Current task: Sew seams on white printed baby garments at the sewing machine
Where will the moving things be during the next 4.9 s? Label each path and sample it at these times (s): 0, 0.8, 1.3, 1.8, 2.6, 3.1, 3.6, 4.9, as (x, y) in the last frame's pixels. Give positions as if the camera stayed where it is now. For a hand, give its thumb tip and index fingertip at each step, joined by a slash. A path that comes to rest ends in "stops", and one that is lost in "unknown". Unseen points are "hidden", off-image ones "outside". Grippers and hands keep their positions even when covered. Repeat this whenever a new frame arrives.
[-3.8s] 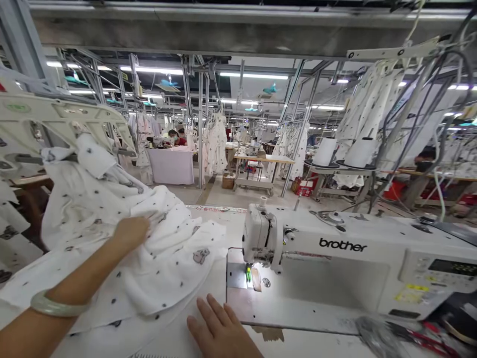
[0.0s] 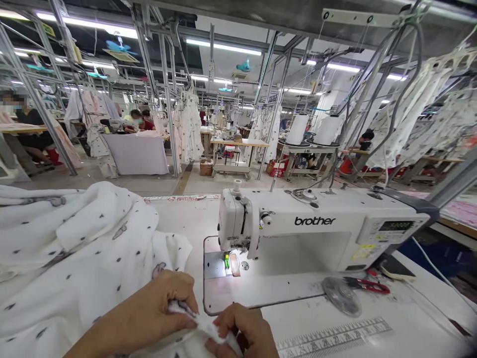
white printed baby garment: (93, 264) (89, 263) (121, 254) (133, 252) (137, 251) (147, 240) (146, 245) (151, 252)
left hand: (190, 325)/(193, 321) (197, 343)/(198, 332) (203, 274)/(215, 274) (214, 272)/(216, 276) (208, 258)/(213, 263) unknown
right hand: (210, 345)/(221, 343) (206, 349)/(202, 347) (230, 312)/(222, 315) (228, 313)/(225, 315) (230, 303)/(235, 306) (230, 288)/(227, 287) (233, 296)/(230, 287) (239, 296)/(236, 287)

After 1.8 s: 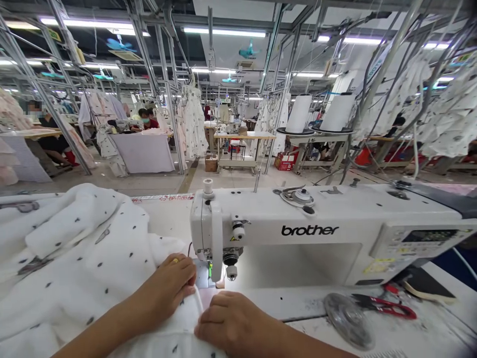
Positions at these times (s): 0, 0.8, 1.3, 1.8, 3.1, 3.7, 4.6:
white printed baby garment: (93, 264) (102, 261) (119, 247) (113, 253) (113, 263) (116, 260) (115, 259)
left hand: (191, 283)/(194, 288) (190, 265)/(195, 270) unknown
right hand: (201, 336)/(197, 337) (206, 322)/(212, 325) (213, 301)/(209, 298) (212, 312)/(209, 301) (218, 313)/(216, 302) (220, 311)/(230, 311) (219, 302)/(219, 296)

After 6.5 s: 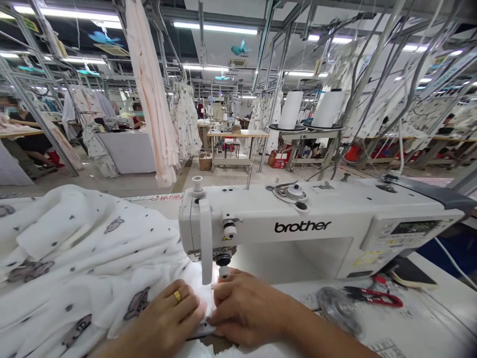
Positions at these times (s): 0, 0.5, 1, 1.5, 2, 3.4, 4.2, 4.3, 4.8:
white printed baby garment: (93, 266) (94, 262) (94, 262) (92, 263) (91, 263) (87, 261) (90, 258) stops
left hand: (200, 317)/(208, 312) (199, 314)/(209, 306) (195, 293)/(208, 291) (188, 289)/(205, 286) (189, 291)/(206, 285) (191, 293)/(207, 289) (185, 294)/(211, 284) (184, 294)/(211, 285) (185, 290)/(210, 284)
right hand: (217, 339)/(217, 332) (211, 317)/(205, 301) (212, 306)/(210, 294) (208, 308)/(215, 306) (210, 299)/(211, 293) (210, 292)/(206, 289) (213, 296)/(209, 295) (215, 296)/(210, 296) (215, 294)/(213, 296)

